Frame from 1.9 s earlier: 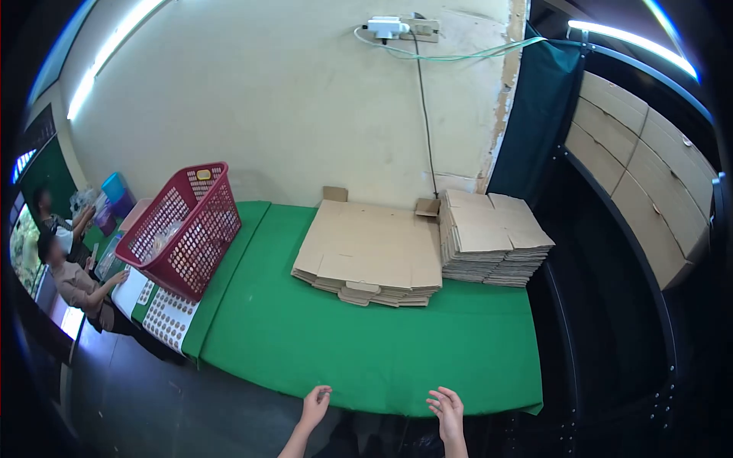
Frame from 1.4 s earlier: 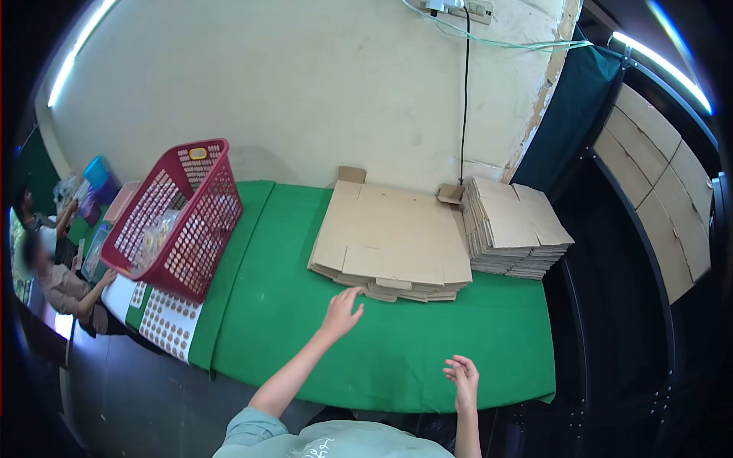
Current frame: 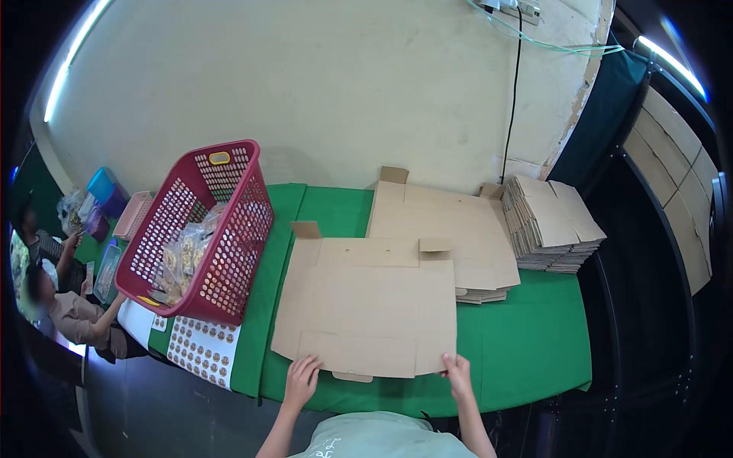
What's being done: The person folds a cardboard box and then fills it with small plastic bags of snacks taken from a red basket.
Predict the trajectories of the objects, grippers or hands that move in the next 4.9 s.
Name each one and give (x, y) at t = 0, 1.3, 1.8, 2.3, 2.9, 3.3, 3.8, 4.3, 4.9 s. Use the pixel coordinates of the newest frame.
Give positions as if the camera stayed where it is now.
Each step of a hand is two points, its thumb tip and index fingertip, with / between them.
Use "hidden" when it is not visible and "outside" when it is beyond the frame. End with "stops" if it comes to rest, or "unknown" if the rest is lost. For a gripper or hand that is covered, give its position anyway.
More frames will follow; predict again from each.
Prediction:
brown cardboard box: (366, 305) (354, 366) (350, 353) (361, 333) (350, 333) (350, 334) (352, 332) stops
left hand: (319, 374)/(319, 363) (327, 438)/(330, 435) (326, 443)/(332, 433) (306, 432)/(306, 411) (283, 378)/(269, 360) (272, 375)/(261, 359) (288, 384)/(271, 364) (283, 378)/(272, 365) (288, 392)/(273, 376)
right hand: (445, 354)/(441, 359) (429, 422)/(447, 420) (489, 301)/(451, 287) (419, 380)/(443, 365) (398, 415)/(399, 415) (394, 409)/(400, 402) (390, 411)/(399, 406) (390, 413)/(404, 405) (409, 417)/(408, 411)

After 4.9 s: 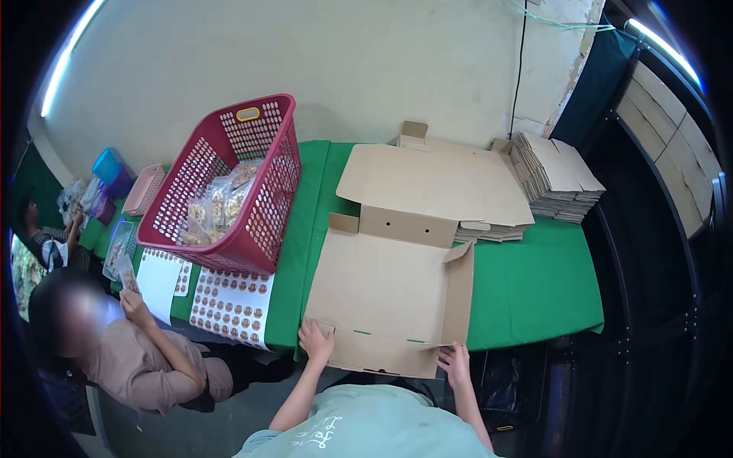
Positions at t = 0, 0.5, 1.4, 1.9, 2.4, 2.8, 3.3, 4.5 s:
left hand: (330, 335)/(313, 321) (320, 335)/(305, 328) (350, 333)/(340, 331) (347, 334)/(340, 334) (348, 333)/(345, 333) (351, 333)/(338, 340) (347, 333)/(345, 341) (346, 339)/(341, 325)

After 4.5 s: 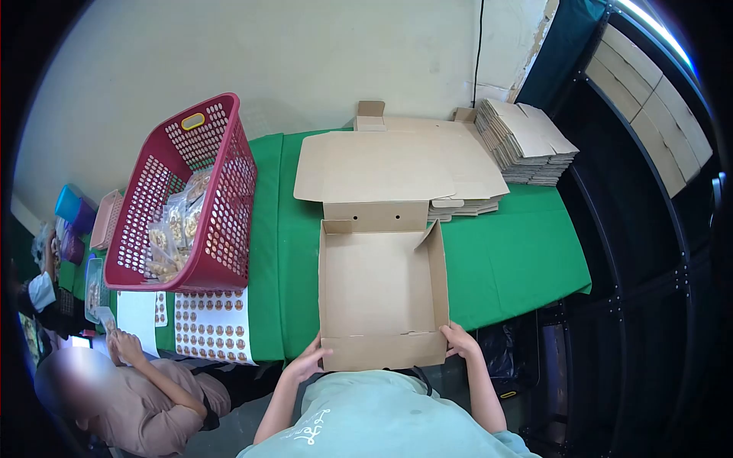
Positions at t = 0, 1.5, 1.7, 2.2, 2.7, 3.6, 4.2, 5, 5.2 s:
brown cardboard box: (383, 266) (381, 259) (379, 258) (381, 252) (380, 263) (381, 240) stops
clear bag of cashew snacks: hidden hidden hidden hidden hidden (189, 225) (189, 225) (135, 236) (173, 209)
left hand: (332, 347)/(324, 331) (360, 346)/(356, 337) (363, 347)/(360, 332) (346, 348)/(332, 327) (357, 353)/(323, 333) (223, 333)/(209, 323) (176, 295)/(159, 281) (178, 299)/(162, 285) (162, 301)/(155, 290)
right hand: (440, 324)/(443, 321) (414, 338)/(404, 332) (409, 346)/(402, 323) (441, 331)/(448, 300) (456, 335)/(466, 299) (336, 307)/(330, 292) (149, 236)/(148, 226) (102, 217)/(103, 211) (133, 186)/(133, 180)

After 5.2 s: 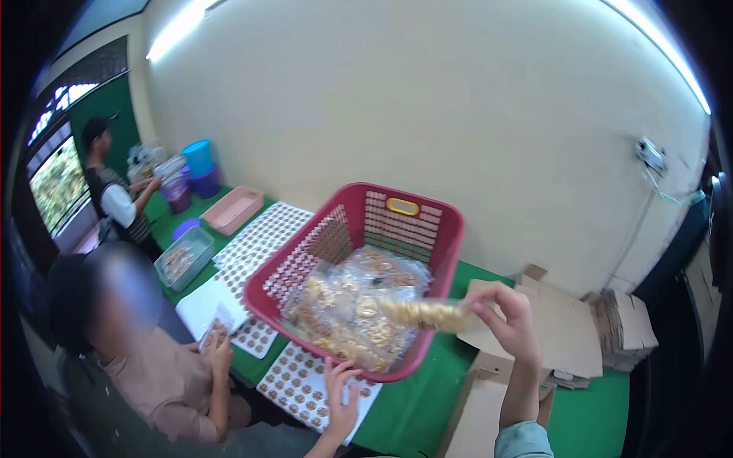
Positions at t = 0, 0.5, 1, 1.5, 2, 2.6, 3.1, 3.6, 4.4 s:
clear bag of cashew snacks: (424, 315) (494, 423) (518, 422) (513, 419) (521, 415) (522, 401) (512, 401) (511, 409) (514, 404)
left hand: (361, 386)/(357, 373) (511, 434)/(504, 423) (534, 422)/(529, 420) (523, 422)/(517, 424) (540, 424)/(527, 427) (540, 405)/(527, 406) (530, 405)/(521, 405) (531, 415)/(521, 419) (531, 411)/(524, 413)
right hand: (469, 308)/(469, 300) (534, 405)/(539, 388) (535, 427)/(537, 416) (536, 426)/(532, 419) (546, 412)/(540, 412) (552, 403)/(546, 400) (537, 403)/(532, 400) (528, 417)/(525, 410) (536, 412)/(533, 401)

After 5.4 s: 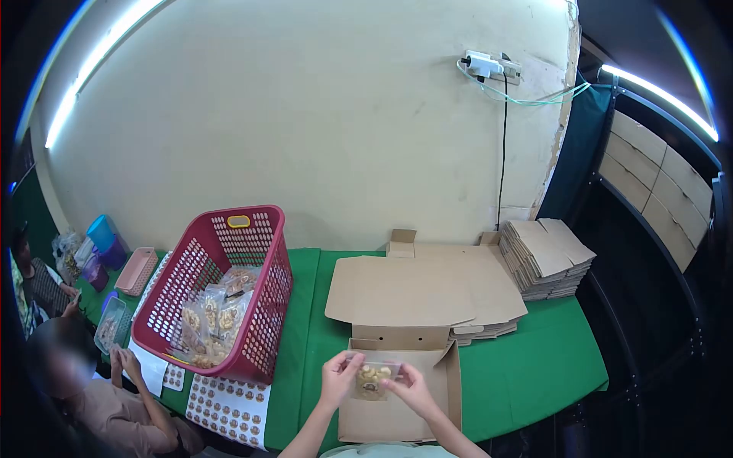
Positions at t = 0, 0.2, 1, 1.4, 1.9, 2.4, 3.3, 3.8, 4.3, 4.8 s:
clear bag of cashew snacks: (373, 379) (384, 393) (377, 384) (371, 383) (381, 378) (373, 391) (374, 404) (388, 403) (372, 375) (376, 407)
left hand: (359, 358)/(362, 355) (379, 372)/(381, 370) (368, 379)/(366, 376) (357, 377)/(354, 375) (362, 372)/(350, 355) (370, 373)/(373, 370) (361, 375)/(364, 375) (371, 386)/(372, 376) (371, 393)/(366, 377) (368, 413)/(368, 413)
right hand: (384, 379)/(384, 367) (387, 370)/(386, 365) (385, 378)/(388, 375) (388, 380)/(390, 377) (403, 372)/(405, 373) (394, 372)/(398, 363) (397, 382)/(400, 380) (411, 382)/(415, 383) (391, 398)/(398, 384) (385, 416)/(382, 413)

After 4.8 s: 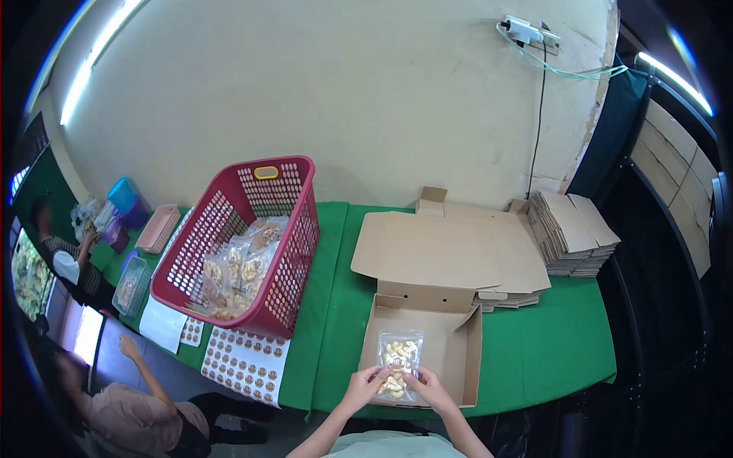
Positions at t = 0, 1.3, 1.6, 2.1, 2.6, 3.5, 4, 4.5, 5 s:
clear bag of cashew snacks: (397, 366) (379, 382) stops
clear bag of cashew snacks: (254, 266) (254, 266) (252, 266) (206, 252) (270, 306) (386, 336) (406, 337) (414, 334) (412, 330)
left hand: (389, 372)/(389, 373) (206, 325)/(204, 312) (214, 335)/(206, 316) (215, 334)/(208, 316) (211, 335)/(207, 326) (381, 348)/(383, 343) (398, 347)/(397, 349) (412, 341)/(409, 343) (413, 334)/(417, 338)
right hand: (405, 377)/(402, 374) (266, 253)/(270, 247) (264, 270)/(272, 245) (220, 234)/(221, 231) (299, 290)/(303, 285) (388, 347)/(388, 340) (413, 350)/(408, 347) (418, 341)/(420, 334) (423, 331)/(418, 331)

